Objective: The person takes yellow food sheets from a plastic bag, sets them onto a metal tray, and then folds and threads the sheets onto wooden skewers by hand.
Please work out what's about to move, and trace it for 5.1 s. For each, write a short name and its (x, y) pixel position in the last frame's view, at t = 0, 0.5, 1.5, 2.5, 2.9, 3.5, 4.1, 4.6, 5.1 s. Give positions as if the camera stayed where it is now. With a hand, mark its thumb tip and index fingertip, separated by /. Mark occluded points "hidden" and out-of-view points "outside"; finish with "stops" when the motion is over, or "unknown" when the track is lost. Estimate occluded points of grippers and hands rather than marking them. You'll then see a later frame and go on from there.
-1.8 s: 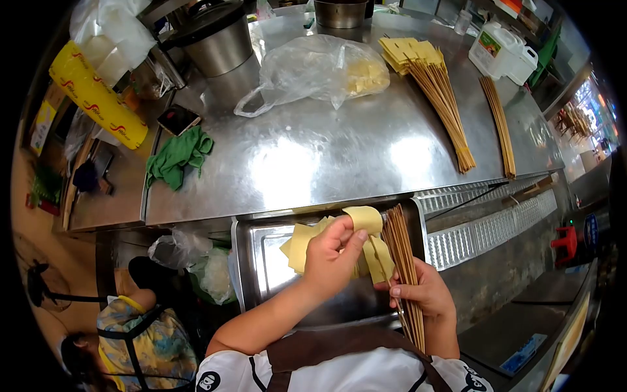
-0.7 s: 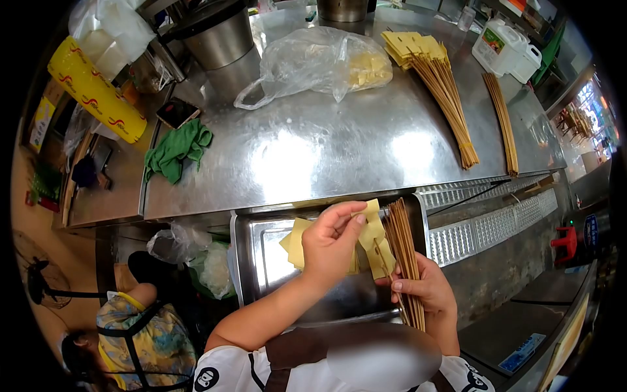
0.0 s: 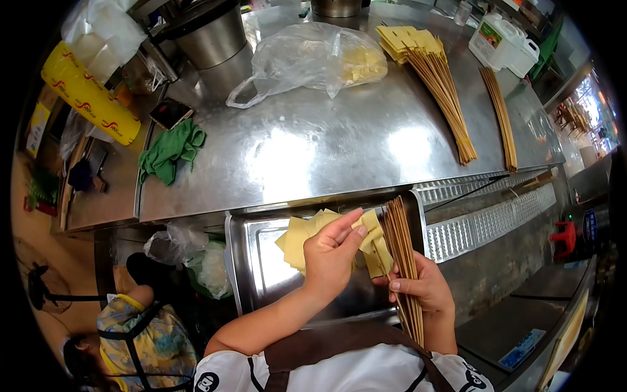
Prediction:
yellow food sheet: (369, 230) (376, 241) (389, 241) (381, 246) (380, 248) (385, 248) (377, 249) (380, 253) hidden
yellow food sheet: hidden hidden (330, 237) (332, 236) (330, 236) (358, 230) (359, 204) (365, 214) (377, 236)
left hand: (361, 229)/(359, 212) (379, 261)/(365, 227) (395, 254)/(394, 250) (342, 250)/(328, 246) (335, 246)/(326, 246) (356, 225)/(359, 223) (354, 204)/(359, 192) (369, 228)/(367, 204) (371, 232)/(374, 218)
right hand: (390, 284)/(394, 268) (395, 281)/(394, 260) (408, 276)/(407, 256) (406, 278)/(402, 264) (408, 276)/(405, 267) (408, 280)/(398, 270) (398, 281)/(402, 273) stops

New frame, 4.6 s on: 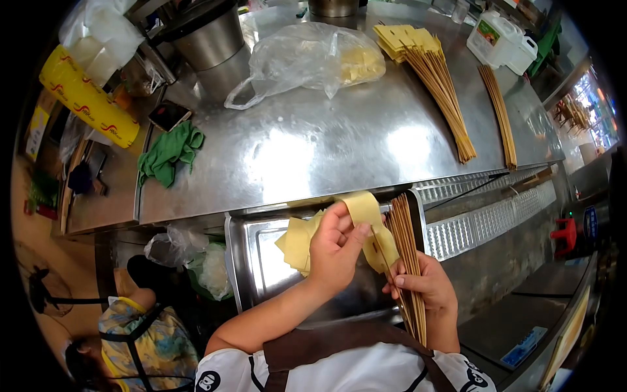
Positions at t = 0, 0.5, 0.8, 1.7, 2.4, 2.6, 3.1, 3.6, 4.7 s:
yellow food sheet: (364, 214) (377, 236) (368, 221) (380, 238) (386, 248) (384, 251) (387, 244) (383, 247) (384, 252)
left hand: (369, 228)/(366, 204) (370, 232)/(373, 218) (356, 212)/(357, 197) (370, 236)/(365, 215) (394, 281)/(401, 266) (390, 259)/(393, 243) (386, 250)/(370, 213) (343, 241)/(330, 237) (330, 241)/(327, 241)
right hand: (396, 280)/(401, 271) (396, 280)/(401, 271) (395, 280)/(400, 272) (397, 279)/(400, 270) (400, 277)/(398, 261) (397, 275)/(396, 257) (416, 274)/(406, 267) (405, 278)/(406, 263) (399, 285)/(403, 270)

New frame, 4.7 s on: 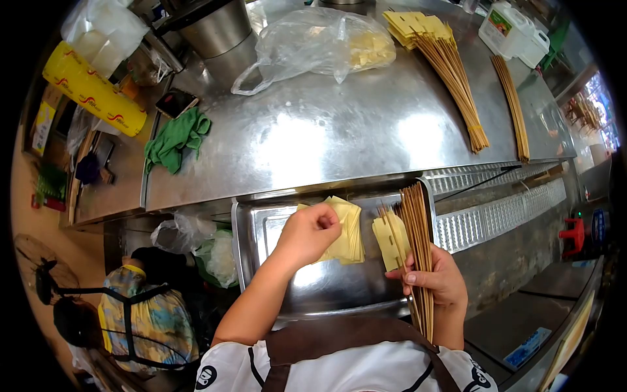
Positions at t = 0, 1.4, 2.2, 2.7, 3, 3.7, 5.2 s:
bundle of wooden skewers: (421, 252) (407, 255) (409, 254) (410, 254) (410, 254) (415, 252) (421, 250)
yellow food sheet: (391, 241) (377, 246) hidden hidden hidden hidden hidden
yellow food sheet: (337, 225) (349, 194) (373, 230) (368, 215) (370, 215) (379, 228) (387, 236)
left hand: (337, 229)/(333, 228) (347, 201)/(357, 192) (363, 225)/(365, 210) (357, 216)/(357, 203) (361, 217)/(358, 197) (379, 244)/(361, 204) (350, 227)/(333, 227)
right hand: (405, 276)/(410, 261) (392, 283)/(396, 267) (394, 282)/(398, 266) (395, 280)/(399, 265) (395, 282)/(399, 265) (400, 280)/(403, 262) (414, 268)/(411, 255)

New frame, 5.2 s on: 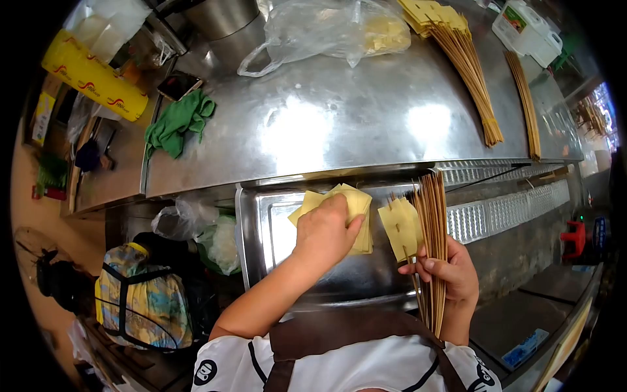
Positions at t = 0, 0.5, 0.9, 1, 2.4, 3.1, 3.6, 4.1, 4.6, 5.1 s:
bundle of wooden skewers: (434, 244) (432, 244) (428, 245) (423, 247) (422, 245) (423, 253) (426, 252) (428, 252) (426, 244) (426, 244)
yellow food sheet: (348, 208) (338, 215) (336, 212) (341, 197) (386, 220) (383, 226) (373, 217) (377, 216) (397, 231) (397, 233)
left hand: (360, 217)/(342, 217) (343, 218)/(340, 220) (324, 198)/(329, 200) (328, 189)/(336, 185) (379, 219)/(378, 195) (366, 213)/(368, 201) (364, 199)/(364, 185) (384, 234)/(363, 188) (405, 262)/(404, 230) (406, 246)/(403, 220)
right hand: (427, 263)/(424, 249) (419, 269)/(423, 253) (413, 273)/(418, 255) (408, 276)/(411, 257) (407, 274)/(411, 256) (406, 274)/(406, 256) (407, 275)/(406, 262) (409, 273)/(408, 256) (411, 271)/(409, 242) (409, 270)/(406, 241)

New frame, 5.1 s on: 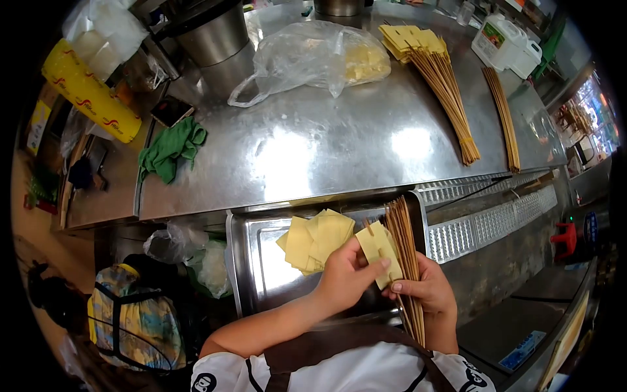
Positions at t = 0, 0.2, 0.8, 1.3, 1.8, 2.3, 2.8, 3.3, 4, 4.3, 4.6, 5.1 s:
yellow food sheet: (331, 235) (331, 235) (332, 230) (327, 235) (339, 210) (355, 218) (360, 230) (362, 224) (374, 240) (372, 238) (379, 250) (381, 250)
left hand: (388, 264)/(384, 240) (388, 254)/(386, 231) (340, 237)/(324, 225) (327, 244)/(320, 245) (334, 212)/(335, 202) (353, 229)/(348, 206) (362, 239)/(364, 221) (357, 228)/(357, 214) (366, 244)/(360, 217) (375, 258)/(356, 218) (385, 274)/(372, 236) (388, 256)/(380, 233)
right hand: (393, 286)/(388, 260) (397, 283)/(401, 263) (412, 277)/(404, 263) (401, 284)/(404, 268) (390, 291)/(394, 274) (390, 290)/(395, 273) (393, 289)/(396, 274) (391, 288)/(396, 272) (393, 287)/(396, 271) (395, 286)/(397, 269) (395, 286)/(394, 263) (399, 281)/(404, 263)

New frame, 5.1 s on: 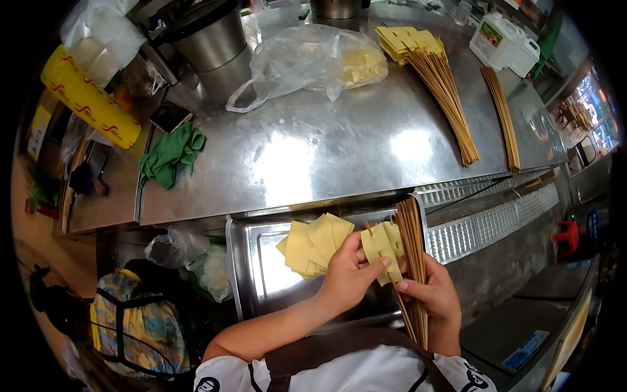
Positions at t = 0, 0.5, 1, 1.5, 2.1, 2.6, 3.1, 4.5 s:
bundle of wooden skewers: (415, 263) (417, 264) (412, 264) (412, 265) (403, 267) stops
yellow food sheet: hidden (333, 235) (327, 234) (320, 229) (344, 212) (353, 216) (363, 242) (369, 242)
left hand: (387, 260)/(379, 237) (353, 246)/(335, 224) (327, 240)/(312, 243) (318, 225)/(312, 224) (342, 217)/(336, 206) (357, 236)/(343, 214) (359, 242)/(358, 226) (364, 255)/(350, 221)
right hand: (399, 285)/(403, 267) (416, 281)/(408, 269) (406, 284)/(399, 264) (405, 285)/(402, 271) (388, 293)/(393, 279) stops

